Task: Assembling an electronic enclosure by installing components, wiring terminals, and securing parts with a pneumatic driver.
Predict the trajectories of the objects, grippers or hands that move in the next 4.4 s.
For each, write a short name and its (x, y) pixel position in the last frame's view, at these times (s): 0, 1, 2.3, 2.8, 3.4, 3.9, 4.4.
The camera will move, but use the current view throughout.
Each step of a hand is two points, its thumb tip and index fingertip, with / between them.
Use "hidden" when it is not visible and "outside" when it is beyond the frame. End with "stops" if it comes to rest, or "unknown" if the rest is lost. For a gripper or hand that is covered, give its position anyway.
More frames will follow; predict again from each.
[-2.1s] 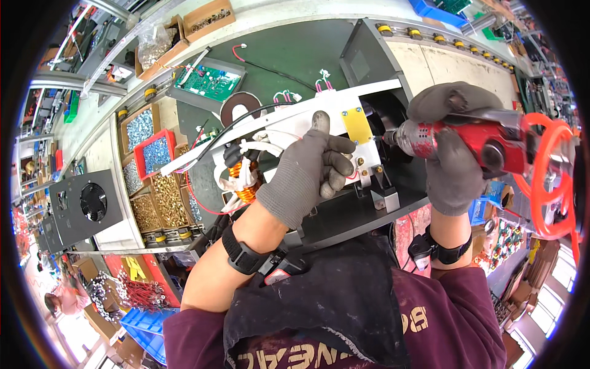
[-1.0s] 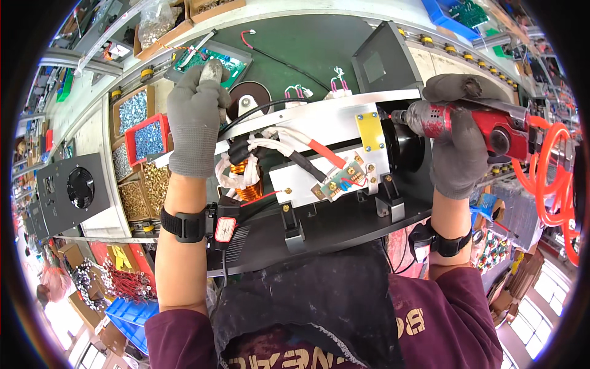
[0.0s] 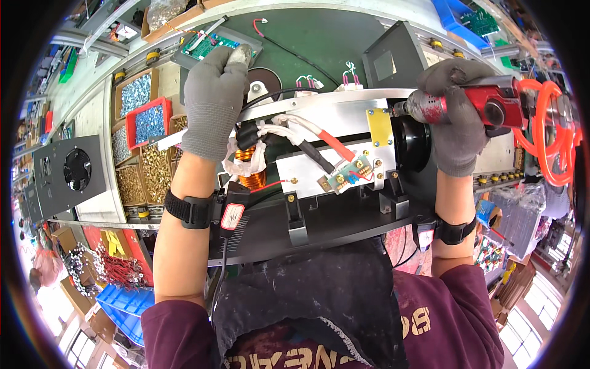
red pneumatic driver: (466, 104) (461, 128) (455, 217) (461, 239) (405, 239) stops
dark enclosure with copper coil and wiring: (321, 166) (321, 166) (317, 162) (311, 159) (407, 152) (458, 136) (502, 160)
dark green work pallet: (304, 44) (304, 44) (304, 44) (304, 44) (347, 76) (403, 105) (461, 124)
green circuit board on metal panel: (214, 48) (214, 48) (214, 48) (214, 48) (314, 39) (388, 56) (454, 78)
white work pallet: (94, 125) (94, 125) (94, 125) (94, 125) (94, 125) (94, 125) (97, 159)
left hand: (237, 64)/(244, 64) (271, 75)/(275, 63) (304, 156)/(331, 120) (287, 139)/(312, 119) (433, 121)/(444, 106) (196, 134)/(196, 126) (129, 195)/(124, 197)
right hand: (448, 91)/(452, 72) (445, 110)/(467, 81) (411, 186)/(429, 143) (447, 231)/(451, 225) (339, 255)/(339, 242) (424, 216)/(423, 205) (443, 191)/(444, 178)

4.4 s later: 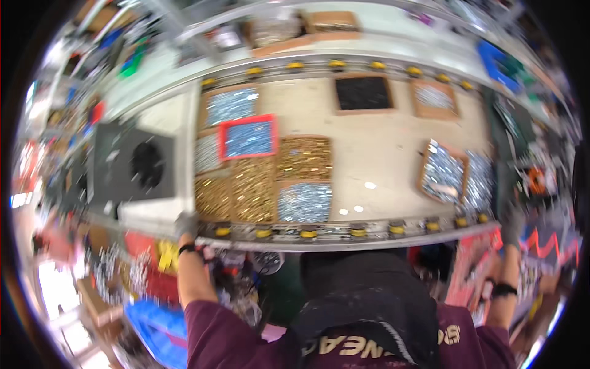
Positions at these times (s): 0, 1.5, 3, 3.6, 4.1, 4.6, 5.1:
dark enclosure with copper coil and wiring: (539, 183) (549, 171) stops
dark green work pallet: (512, 157) (523, 161) stops
dark enclosure with fan and bare heatsink: (136, 166) (399, 133) (421, 143) stops
white work pallet: (164, 166) (389, 160) (383, 166) stops
red-handled brush: hidden (536, 241) (544, 248) (545, 268) (533, 206) (402, 134) (493, 170)
bent copper bracket: hidden hidden (487, 261) (483, 216) (384, 226) (305, 218) (328, 208)
left hand: (198, 214)/(189, 216) (383, 229)/(376, 211) (489, 264)/(489, 261) (485, 226)/(477, 234) (398, 234)/(394, 241) (320, 221)/(328, 222) (339, 209)/(344, 207)
right hand: (507, 212)/(507, 201) (500, 282)/(502, 283) (534, 248)/(539, 242) (538, 271)/(536, 264) (535, 208)/(524, 202) (377, 127)/(371, 121) (468, 164)/(459, 154)

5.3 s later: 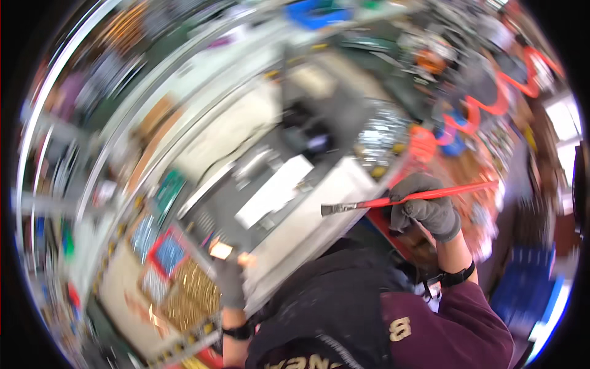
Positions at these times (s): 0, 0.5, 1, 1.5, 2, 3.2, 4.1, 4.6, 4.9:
red-handled brush: (406, 198) (510, 136) (489, 117) (492, 112) hidden hidden hidden hidden hidden
bent copper bracket: (223, 251) (221, 226) (246, 222) (247, 209) (265, 289) (186, 227) (182, 220) (183, 223) (181, 211)
left hand: (235, 252)/(228, 240) (210, 223)/(211, 230) (227, 221)/(238, 235) (257, 213)/(259, 212) (253, 296)/(256, 286) (187, 227)/(184, 225) (185, 220)/(184, 219) stops
right hand: (411, 204)/(398, 196) (498, 136)/(499, 130) (477, 122)/(475, 116) (439, 159)/(439, 154) (338, 143)/(336, 143) (208, 226)/(204, 219) (194, 222)/(194, 218) stops

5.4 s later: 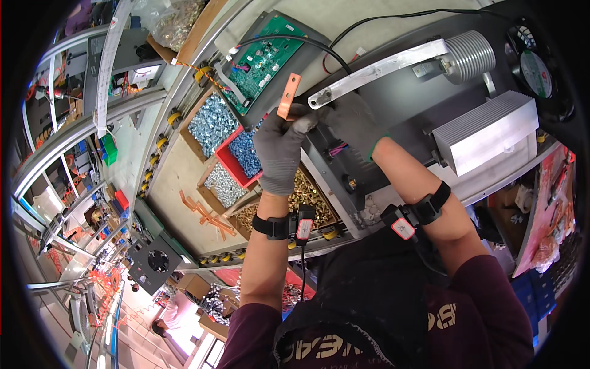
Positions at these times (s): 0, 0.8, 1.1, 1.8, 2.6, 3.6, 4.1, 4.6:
bent copper bracket: (289, 97) (292, 95) (296, 93) (298, 92) (334, 57) (351, 44) stops
left hand: (313, 118)/(303, 107) (310, 117)/(299, 105) (312, 114)/(302, 103) (313, 116)/(303, 104) (345, 84)/(325, 70) (357, 74)/(345, 62) (352, 78)/(339, 69) (356, 78)/(343, 68)
right hand: (310, 110)/(315, 101) (316, 111)/(314, 106) (322, 115)/(317, 112) (320, 104)/(327, 105) (343, 87)/(349, 80) (294, 153)/(295, 142) (392, 150)/(387, 141) (419, 135)/(411, 118)

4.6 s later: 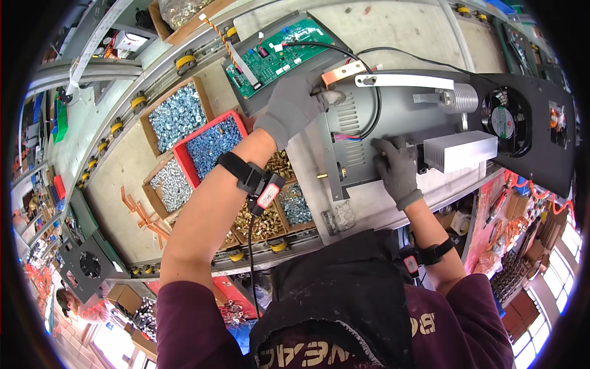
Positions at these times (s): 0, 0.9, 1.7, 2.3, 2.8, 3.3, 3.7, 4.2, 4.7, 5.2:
bent copper bracket: (343, 73) (360, 87) (358, 83) (357, 86) (353, 89) (350, 87) (359, 86) (354, 90) (345, 90) (346, 84)
left hand: (343, 100)/(329, 89) (354, 106)/(335, 92) (363, 88)/(350, 81) (363, 94)/(345, 84) (358, 99)/(342, 84) (356, 95)/(342, 88) (361, 93)/(347, 81) (350, 99)/(351, 86) (356, 102)/(350, 86) (336, 93)/(341, 80)
right hand: (380, 158)/(376, 142) (382, 83)/(382, 73) (378, 82)/(378, 79) (369, 90)/(379, 81) (366, 92)/(378, 82) (368, 75)/(379, 48) (356, 161)/(356, 154) (369, 90)/(365, 79) (374, 100)/(359, 85) (422, 115)/(417, 97)

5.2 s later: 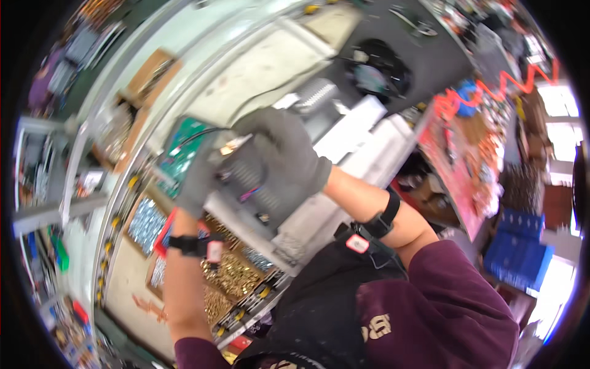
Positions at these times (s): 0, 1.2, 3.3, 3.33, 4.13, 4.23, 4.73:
red pneumatic driver: (450, 143) (476, 145) (200, 117) (200, 118) (194, 123) (193, 124) (192, 132)
green circuit board on metal panel: (187, 152) (183, 146) (165, 182) stops
bent copper bracket: (230, 146) (218, 156) (230, 149) (229, 150) (227, 153) (228, 154) (232, 154)
left hand: (222, 158)/(226, 145) (176, 160)/(177, 158) (237, 151)/(239, 143) (236, 152)/(238, 144) (233, 158)/(237, 149) (234, 160)/(238, 150) (241, 166)/(243, 149)
right hand: (260, 138)/(249, 130) (493, 137)/(476, 126) (196, 126)/(188, 101) (197, 128)/(188, 102) (187, 144)/(181, 126) (187, 143)/(180, 127) (184, 154)/(177, 136)

